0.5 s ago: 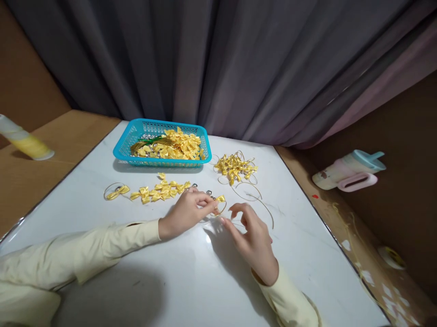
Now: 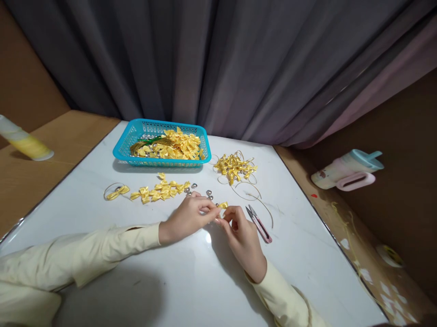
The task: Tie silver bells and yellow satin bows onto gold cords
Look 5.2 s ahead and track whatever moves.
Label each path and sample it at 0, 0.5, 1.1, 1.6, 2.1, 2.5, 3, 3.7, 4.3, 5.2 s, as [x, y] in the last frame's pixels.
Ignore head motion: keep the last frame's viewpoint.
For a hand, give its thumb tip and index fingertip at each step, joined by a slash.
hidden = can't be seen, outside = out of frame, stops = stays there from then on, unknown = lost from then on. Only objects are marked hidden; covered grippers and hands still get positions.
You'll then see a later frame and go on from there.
yellow satin bow with bell and gold loop: [222, 207] [218, 223] [221, 231] [220, 237] [218, 245] [219, 242] [220, 241] [217, 251] [220, 246] [219, 234]
needle with thin yellow thread: hidden [223, 219] [225, 215] [260, 193] [277, 192] [228, 228] [225, 234] [222, 227] [228, 219] [235, 225]
left hand: [218, 209]/[217, 219] [221, 223]/[217, 232] [220, 230]/[216, 243] [219, 237]/[215, 249] [216, 245]/[213, 257] [220, 243]/[210, 251] [219, 243]/[212, 249] [218, 251]/[210, 260] [219, 248]/[211, 254] [223, 231]/[204, 244]
right hand: [220, 217]/[224, 219] [225, 214]/[225, 204] [228, 201]/[234, 189] [274, 176]/[285, 168] [285, 179]/[295, 177] [258, 194]/[255, 190] [226, 233]/[234, 244] [233, 220]/[236, 227] [240, 205]/[228, 192] [234, 196]/[233, 189]

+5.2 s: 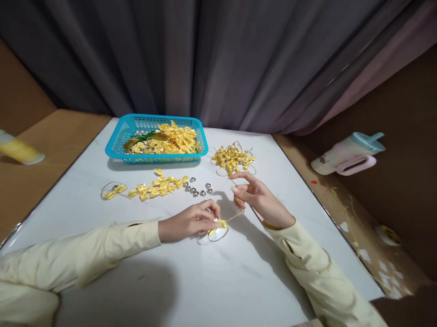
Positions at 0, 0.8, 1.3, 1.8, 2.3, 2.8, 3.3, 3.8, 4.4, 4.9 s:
yellow satin bow with bell and gold loop: [219, 226] [206, 227] [206, 220] [208, 217] [209, 214] [209, 212] [210, 213] [209, 213] [209, 213] [211, 221]
pink-handled thread snips: hidden hidden [254, 207] [267, 212] [231, 232] [220, 224] [219, 222] [219, 222] [216, 219] [244, 221]
needle with thin yellow thread: [235, 216] [216, 197] [224, 189] [224, 191] [225, 193] [229, 195] [229, 194] [229, 194] [230, 194] [225, 194]
left hand: [223, 223]/[205, 237] [222, 215]/[223, 229] [214, 193]/[225, 209] [212, 190]/[224, 203] [213, 192]/[227, 201] [213, 192]/[229, 202] [213, 193]/[229, 203] [214, 195]/[229, 205] [215, 197]/[228, 207] [213, 187]/[221, 199]
right hand: [233, 188]/[231, 180] [215, 176]/[216, 169] [257, 210]/[261, 214] [276, 220]/[268, 216] [230, 236]/[227, 227] [218, 225]/[217, 234] [216, 223]/[216, 234] [216, 221]/[214, 232] [218, 221]/[216, 234] [241, 223]/[242, 224]

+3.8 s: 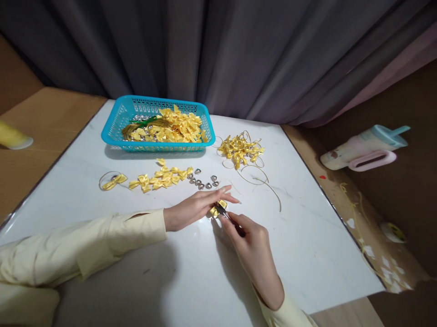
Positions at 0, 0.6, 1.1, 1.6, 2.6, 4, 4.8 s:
yellow satin bow with bell and gold loop: [218, 208] [217, 208] [220, 216] [220, 216] hidden [219, 200] [216, 197]
pink-handled thread snips: [229, 218] [226, 216] [254, 218] [255, 211] hidden hidden hidden
left hand: [224, 190]/[240, 200] [225, 192]/[239, 203] [222, 181]/[231, 194] [189, 203]/[201, 191] [189, 185]/[167, 207] [226, 198]/[221, 200] [226, 199]/[213, 201]
right hand: [225, 216]/[222, 227] [227, 217]/[224, 229] [251, 219]/[251, 219] [262, 215]/[261, 209] unknown

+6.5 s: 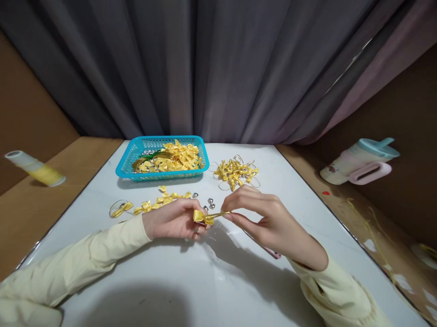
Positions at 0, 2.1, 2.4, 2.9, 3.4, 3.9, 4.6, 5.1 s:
short gold cord: hidden hidden [244, 199] [220, 206] [189, 215] [221, 224] [189, 255] [175, 275]
small silver bell: hidden hidden hidden hidden [194, 214] [202, 201] [197, 241] [197, 237]
left hand: [206, 211]/[207, 217] [187, 251]/[193, 225] [187, 250]/[194, 225] [168, 220]/[169, 210] [172, 233]/[178, 216] [225, 223]/[226, 210] [195, 264]/[198, 271] [194, 243]/[195, 252]

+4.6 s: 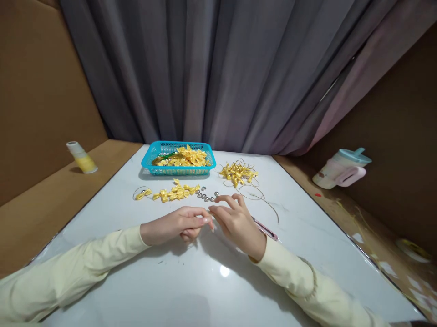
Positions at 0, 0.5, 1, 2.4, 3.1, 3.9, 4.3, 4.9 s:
short gold cord: [204, 218] [190, 240] [186, 236] [194, 231] [194, 231] [194, 207] [182, 225] [182, 229]
small silver bell: [210, 211] [207, 216] [207, 221] [208, 219] [209, 215] [203, 213] [205, 196] [214, 199]
left hand: [210, 219]/[211, 228] [207, 214]/[206, 223] [206, 211]/[209, 217] [209, 217]/[207, 221] [208, 218]/[208, 220] [206, 199]/[197, 195] [214, 210]/[216, 203] [214, 200]/[209, 207]
right hand: [213, 214]/[208, 208] [212, 215]/[208, 209] [207, 220]/[213, 228] [206, 221]/[207, 227] [207, 223]/[202, 217] [201, 210]/[203, 214] [216, 199]/[208, 204] [218, 199]/[216, 205]

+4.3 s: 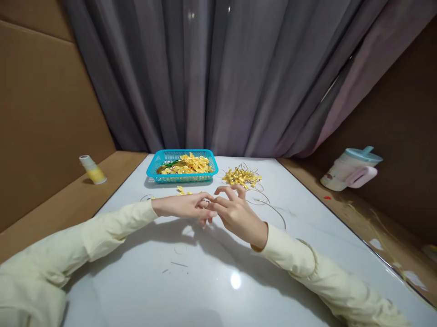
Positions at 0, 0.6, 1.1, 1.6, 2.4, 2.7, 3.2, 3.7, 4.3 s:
short gold cord: [184, 233] [184, 237] [182, 241] [183, 242] [183, 240] [184, 240] [186, 241] [186, 239] [181, 247]
small silver bell: [206, 203] [215, 206] [211, 203] [219, 202] [218, 205] [216, 206] stops
left hand: [215, 217]/[218, 210] [214, 207]/[211, 214] [211, 197]/[213, 203] [214, 207]/[221, 209] [218, 208]/[216, 216] [217, 205]/[217, 214] [213, 203]/[213, 208] [215, 200]/[214, 208] [212, 209]/[212, 215]
right hand: [217, 206]/[209, 211] [219, 206]/[218, 212] [216, 203]/[217, 210] [224, 204]/[222, 210] [220, 203]/[217, 212] [216, 212]/[214, 217] [218, 209]/[224, 219] [214, 208]/[211, 216] [217, 218]/[214, 216]

